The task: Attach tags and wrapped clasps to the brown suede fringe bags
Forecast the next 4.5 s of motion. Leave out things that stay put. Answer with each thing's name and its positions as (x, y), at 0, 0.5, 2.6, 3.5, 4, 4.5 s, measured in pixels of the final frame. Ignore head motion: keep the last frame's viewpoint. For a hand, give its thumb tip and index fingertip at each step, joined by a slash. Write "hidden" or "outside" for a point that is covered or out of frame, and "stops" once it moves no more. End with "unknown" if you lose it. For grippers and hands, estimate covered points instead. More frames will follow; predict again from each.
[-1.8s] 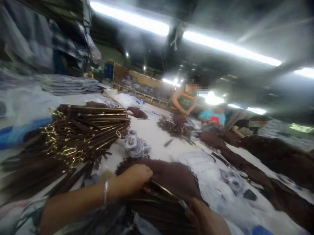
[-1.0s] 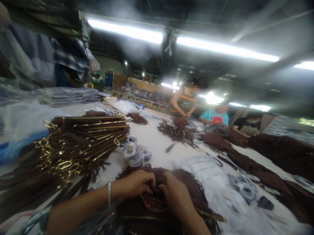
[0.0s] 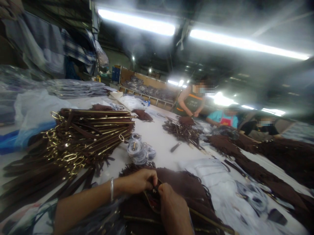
brown suede fringe bag: (174, 194) (173, 194) hidden (182, 198) (187, 200) (183, 199)
wrapped coiled strap with gold clasp: (135, 149) (135, 149) (135, 149) (141, 196) (135, 194) (151, 188)
left hand: (150, 191)/(156, 186) (144, 195)/(155, 191) (149, 161)/(149, 162) (131, 198)/(135, 201) (158, 190)/(161, 192) (147, 191)/(149, 191)

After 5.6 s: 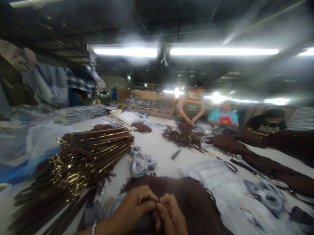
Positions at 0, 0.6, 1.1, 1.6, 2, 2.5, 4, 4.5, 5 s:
brown suede fringe bag: (179, 201) (180, 201) (179, 200) (176, 195) (175, 195) (171, 195) (171, 208) (168, 213) (172, 206)
wrapped coiled strap with gold clasp: (120, 204) (122, 204) (123, 202) (121, 200) (120, 201) (121, 200) (137, 210) (145, 227) outside
left hand: (154, 206)/(158, 207) (152, 190)/(153, 194) (153, 193)/(153, 193) (153, 200)/(154, 198) (151, 202)/(152, 201) (151, 204)/(151, 208) (129, 214)/(140, 202) (138, 226)/(144, 210) (145, 204)/(146, 208)

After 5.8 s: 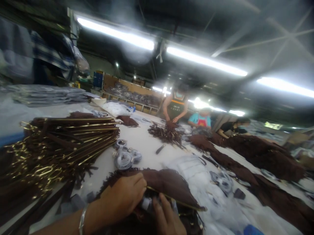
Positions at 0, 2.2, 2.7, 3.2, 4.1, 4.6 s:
brown suede fringe bag: (162, 188) (164, 190) (159, 179) (154, 130) (146, 138) (146, 138)
brown suede fringe bag: hidden hidden hidden (147, 184) (152, 196) (150, 194)
left hand: (144, 190)/(145, 195) (164, 222)/(168, 199) (143, 188)/(151, 177) (148, 130)/(151, 127) (133, 216)/(152, 203) unknown

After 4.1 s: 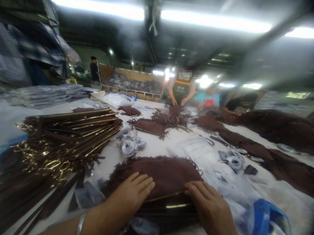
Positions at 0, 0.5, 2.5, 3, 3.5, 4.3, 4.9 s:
brown suede fringe bag: (157, 178) (156, 176) (166, 163) stops
thin plastic bag of tags: (277, 196) (277, 196) (311, 209) (285, 213) (295, 215) (282, 214) outside
right hand: (189, 191)/(184, 187) (194, 194)/(190, 186) outside outside outside outside outside

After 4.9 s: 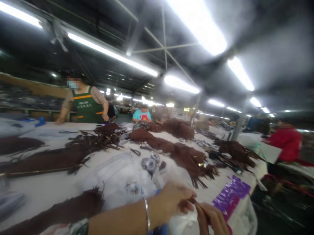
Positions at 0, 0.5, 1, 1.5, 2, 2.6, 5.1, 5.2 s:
brown suede fringe bag: (64, 214) (64, 214) (64, 214) outside (76, 229) (77, 230) hidden hidden
left hand: (196, 193)/(195, 198) (120, 210)/(118, 232) outside outside outside outside outside outside
right hand: (201, 213)/(196, 205) (115, 221)/(119, 196) unknown

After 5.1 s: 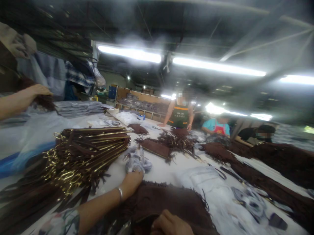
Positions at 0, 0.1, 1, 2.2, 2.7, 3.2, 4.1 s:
brown suede fringe bag: hidden hidden (183, 219) (174, 212) (177, 214) (177, 214) (176, 217)
wrapped coiled strap with gold clasp: (134, 167) (134, 166) (144, 220) (125, 208) (127, 206) (128, 209) (126, 213)
left hand: (138, 178)/(142, 177) (136, 179)/(141, 178) (158, 205)/(157, 199) (154, 223)/(157, 223) (160, 227)/(160, 226) (156, 224)/(162, 230) (159, 220)/(158, 223)

